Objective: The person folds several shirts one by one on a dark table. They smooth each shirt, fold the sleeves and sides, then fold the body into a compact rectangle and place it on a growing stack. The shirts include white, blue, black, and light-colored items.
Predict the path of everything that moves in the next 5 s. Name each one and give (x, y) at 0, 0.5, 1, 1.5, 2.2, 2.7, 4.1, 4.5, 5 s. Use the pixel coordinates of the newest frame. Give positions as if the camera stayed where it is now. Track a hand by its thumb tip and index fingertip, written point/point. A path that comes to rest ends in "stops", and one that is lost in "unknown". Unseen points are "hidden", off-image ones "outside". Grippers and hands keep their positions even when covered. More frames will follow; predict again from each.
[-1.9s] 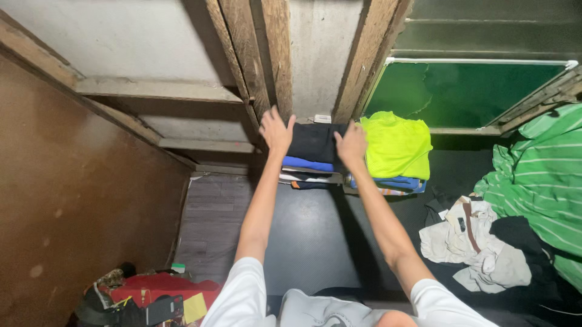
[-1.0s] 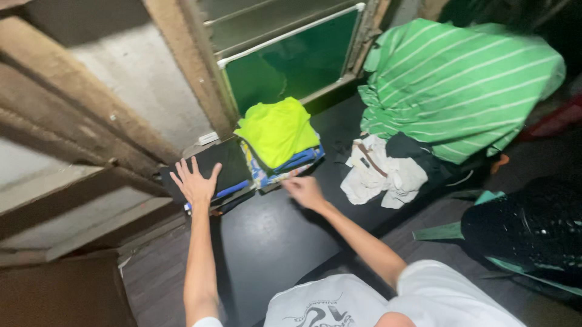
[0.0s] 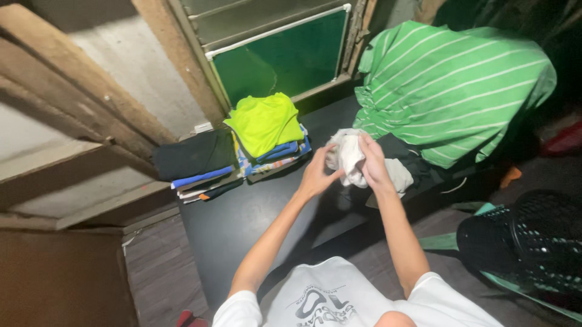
white shirt with brown collar: (349, 156) (324, 150) (270, 173) (260, 140) (279, 153) (313, 270) (269, 242) stops
left hand: (342, 173)/(332, 147) (309, 167)/(307, 120) (210, 140)/(216, 125) (164, 135)/(156, 120) (119, 187)/(132, 166) (151, 293)/(149, 299) (326, 178)/(322, 174) (324, 176)/(317, 170) (320, 178)/(318, 171)
right hand: (362, 142)/(354, 137) (352, 101)/(345, 114) (318, 130)/(300, 118) (317, 91)/(326, 92) (395, 102)/(392, 108) (406, 185)/(407, 189) (326, 200)/(332, 178) (330, 199)/(339, 195) (332, 213)/(326, 202)

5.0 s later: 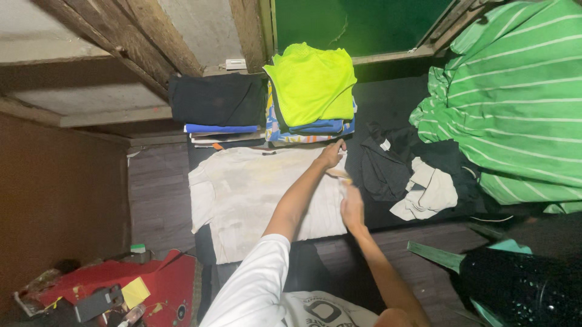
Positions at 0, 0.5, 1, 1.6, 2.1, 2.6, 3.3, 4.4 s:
white shirt with brown collar: (266, 198) (266, 197) (258, 197) (253, 197) (250, 198) (258, 196) (268, 198) (252, 199)
left hand: (344, 155)/(345, 147) (332, 155)/(343, 147) (307, 154)/(305, 148) (172, 202)/(180, 205) (184, 216)/(167, 201) (220, 220)/(226, 203) (269, 195)/(265, 189) (291, 151)/(295, 150)
right hand: (344, 198)/(342, 185) (335, 210)/(330, 191) (326, 204)/(320, 192) (199, 181)/(197, 182) (161, 194)/(173, 186) (201, 161)/(210, 160) (326, 210)/(339, 207) (298, 254)/(306, 247)

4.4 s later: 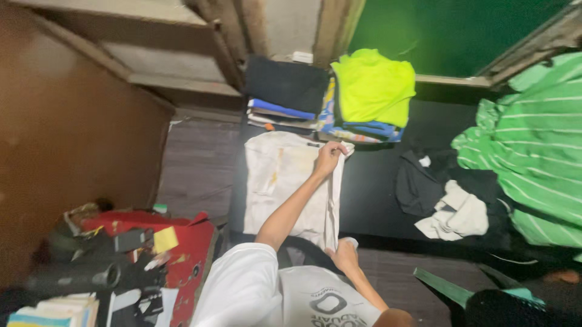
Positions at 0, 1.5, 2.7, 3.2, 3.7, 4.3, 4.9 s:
white shirt with brown collar: (293, 186) (279, 190) (314, 179) stops
left hand: (341, 149)/(346, 149) (257, 146)/(249, 140) (263, 162)/(253, 144) (282, 206)/(283, 196) (272, 206)/(272, 197) (256, 209)/(265, 197) (270, 209)/(264, 191)
right hand: (326, 249)/(334, 245) (287, 237)/(295, 230) (392, 192)/(400, 193) (397, 201)/(402, 201) (389, 208)/(390, 197) (401, 207)/(398, 199) (391, 202)/(399, 204)

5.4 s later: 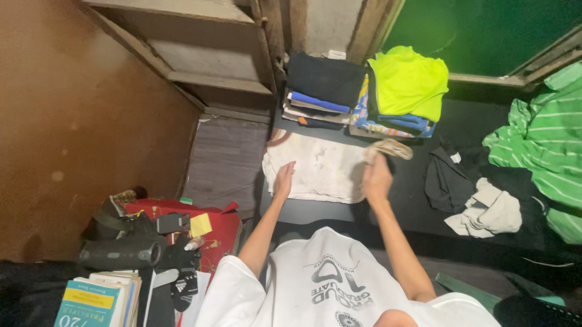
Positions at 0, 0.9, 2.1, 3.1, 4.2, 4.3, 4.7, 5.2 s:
white shirt with brown collar: (323, 168) (305, 165) (290, 165) (282, 172) (302, 175) (301, 173) (302, 171) (320, 101)
left hand: (291, 162)/(293, 159) (280, 147)/(273, 149) (260, 177)/(274, 180) (283, 196)/(274, 208) (284, 156)/(274, 156) (282, 154)/(271, 155) (288, 166)/(279, 169) (294, 90)/(287, 84)
right hand: (370, 167)/(375, 156) (339, 181)/(344, 184) (290, 153)/(290, 151) (289, 145)/(292, 133) (326, 166)/(330, 167) (331, 167)/(332, 166) (320, 163)/(333, 164) (352, 106)/(361, 102)

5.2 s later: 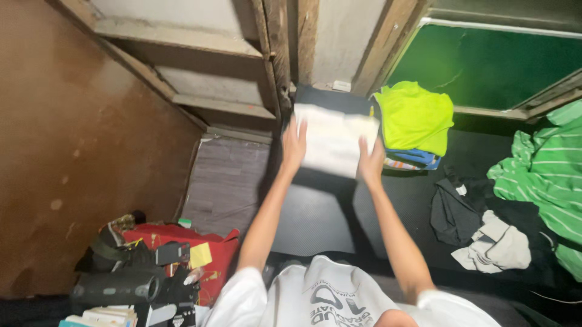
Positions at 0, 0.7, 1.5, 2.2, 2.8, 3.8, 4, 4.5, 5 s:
white shirt with brown collar: (333, 140) (350, 91) (352, 118) stops
light gray shirt with dark panel: (495, 245) (495, 245) (495, 245) (507, 244) (510, 206) (399, 136) (395, 136) (392, 150) (387, 140)
left hand: (304, 123)/(296, 116) (337, 100)/(333, 83) (354, 102)/(348, 90) (446, 175)/(436, 174) (475, 199)/(495, 182) (380, 83)/(378, 81) (373, 86)/(394, 69) (276, 68)/(281, 33) (263, 52)/(255, 59)
right hand: (362, 140)/(370, 136) (336, 102)/(345, 86) (420, 175)/(421, 171) outside outside (477, 180)/(504, 166) (502, 181)/(495, 166) (515, 213)/(528, 198) (568, 167)/(561, 158)

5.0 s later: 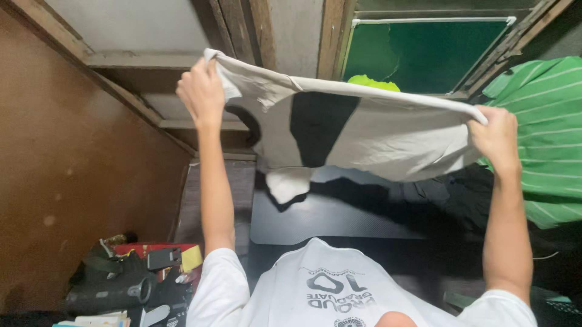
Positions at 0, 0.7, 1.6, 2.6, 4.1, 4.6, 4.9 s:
light gray shirt with dark panel: (341, 129) (325, 174) (315, 200) (315, 196) (309, 199) (314, 197) (313, 196)
left hand: (211, 58)/(207, 65) (232, 218)/(228, 228) (261, 219)/(253, 216) (281, 155)/(273, 147) (269, 169)/(267, 177) (274, 168)/(270, 164) (269, 158)/(265, 155)
right hand: (475, 119)/(469, 112) (423, 209)/(425, 201) (369, 188)/(373, 184) (319, 163)/(322, 165) (295, 183)/(294, 178) (301, 172)/(304, 167) (304, 158)/(306, 154)

